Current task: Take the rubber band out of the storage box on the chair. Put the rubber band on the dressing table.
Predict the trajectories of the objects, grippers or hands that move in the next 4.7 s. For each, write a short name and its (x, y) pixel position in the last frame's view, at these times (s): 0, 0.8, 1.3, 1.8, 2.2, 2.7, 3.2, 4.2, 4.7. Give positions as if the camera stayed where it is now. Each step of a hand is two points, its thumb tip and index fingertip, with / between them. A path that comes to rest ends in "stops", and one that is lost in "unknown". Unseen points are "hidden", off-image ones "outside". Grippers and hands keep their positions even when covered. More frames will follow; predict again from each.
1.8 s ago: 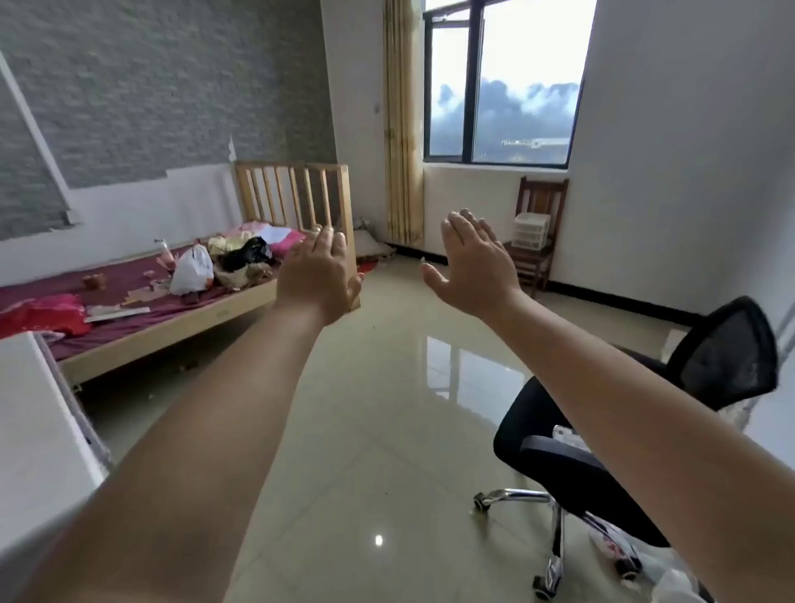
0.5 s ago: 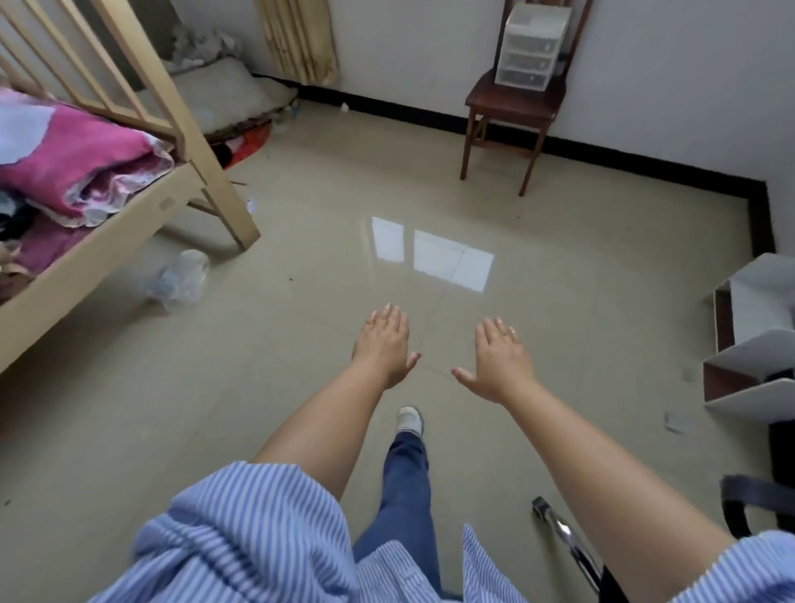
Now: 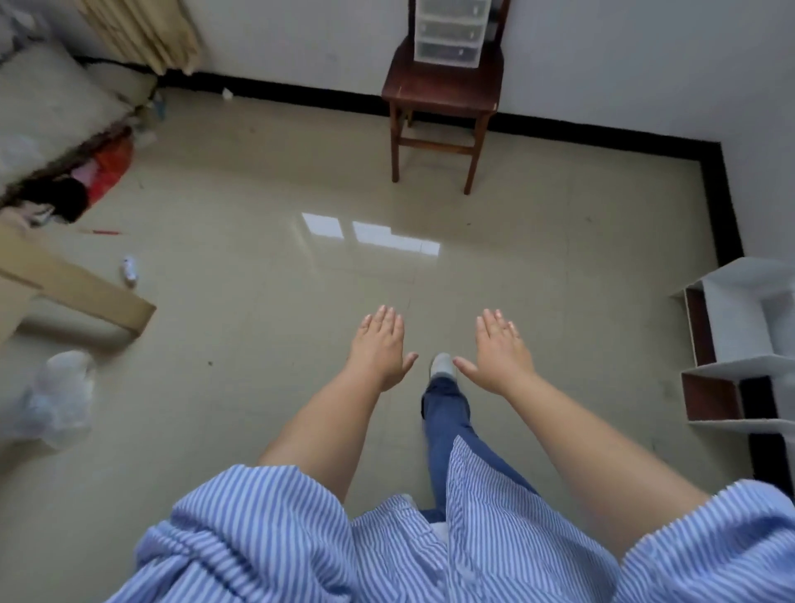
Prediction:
clear plastic storage box drawer: (447, 55) (447, 55) (447, 55) (453, 36) (451, 29) (451, 29) (451, 29) (451, 29) hidden
yellow rubber band: hidden hidden hidden hidden (445, 38) (449, 41) (433, 32) outside (364, 169)
grey scrunchie: hidden hidden hidden hidden (466, 38) (463, 43) (448, 62) outside (325, 169)
left hand: (414, 346)/(395, 307) (400, 40)/(392, 26) outside (426, 6)/outside (411, 42)/(423, 37) (435, 52)/(439, 48) (424, 33)/(423, 36) outside (382, 173)/(379, 193)
right hand: (454, 354)/(481, 310) (430, 45)/(453, 34) (440, 19)/(453, 31) (445, 39)/(444, 29) (443, 52)/(442, 62) (467, 50)/(464, 55) (450, 62)/(450, 69) (499, 0)/outside (324, 177)/(327, 200)

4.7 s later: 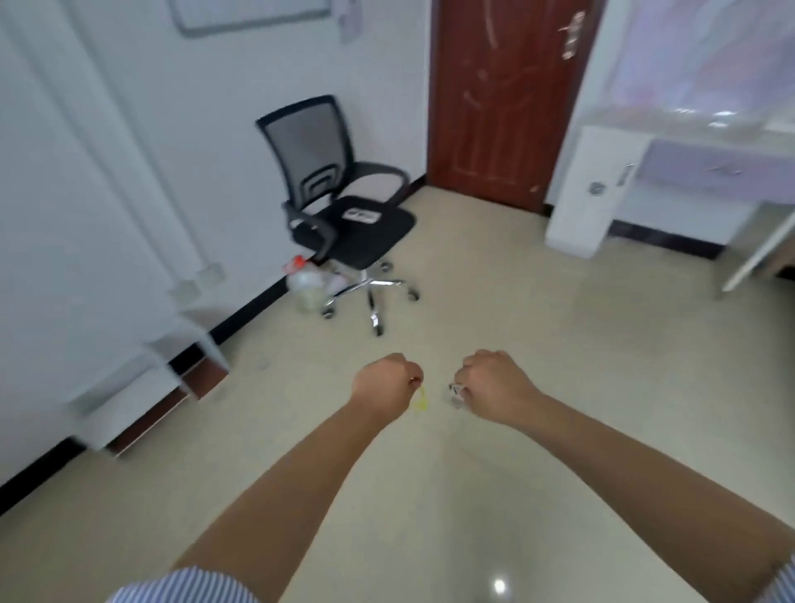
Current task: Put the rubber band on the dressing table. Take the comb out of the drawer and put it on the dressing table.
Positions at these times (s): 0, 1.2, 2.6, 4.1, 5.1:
yellow rubber band: (421, 398) (630, 141) (618, 119) stops
grey scrunchie: (457, 394) (668, 135) (635, 120) stops
thin teal tail comb: hidden hidden hidden (698, 158) (687, 174)
left hand: (409, 374)/(416, 378) (637, 128)/(634, 133) (618, 123)/(616, 123) (688, 175)/(689, 168) (680, 178)/(678, 181)
right hand: (460, 383)/(461, 379) (668, 126)/(665, 132) (637, 130)/(635, 125) (715, 188)/(720, 191) (712, 186)/(708, 190)

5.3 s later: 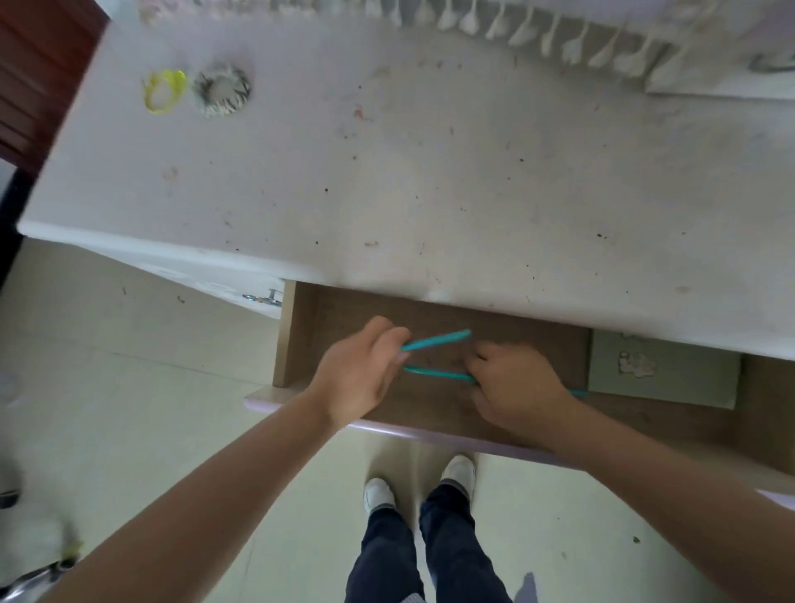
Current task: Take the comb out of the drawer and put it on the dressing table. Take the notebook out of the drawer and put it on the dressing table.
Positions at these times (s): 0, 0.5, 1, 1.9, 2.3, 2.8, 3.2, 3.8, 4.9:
purple-fronted dressing table drawer: (522, 388) (522, 388) (522, 388) (522, 388) (522, 388) (522, 388) (522, 388) (517, 397) (524, 338)
thin teal tail comb: (410, 346) (300, 144) (293, 137) (292, 147) stops
wide-tooth teal comb: (494, 382) (372, 151) (362, 154) stops
light green notebook: (663, 369) (663, 369) (663, 369) (635, 377) (615, 423) (474, 253) (487, 174) (504, 185) (504, 185)
left hand: (402, 351)/(404, 337) (286, 169)/(292, 136) (282, 172)/(277, 129) (590, 380)/(573, 377) (539, 424)/(542, 446) (399, 277)/(401, 286) (442, 238)/(452, 255) (504, 390)/(476, 309) (511, 298)/(454, 277)
right hand: (470, 377)/(468, 368) (407, 199)/(388, 177) (383, 175)/(368, 144) (656, 373)/(700, 371) (656, 422)/(658, 417) (534, 204)/(524, 173) (538, 150)/(559, 110) (532, 442)/(555, 350) (623, 390)/(673, 319)

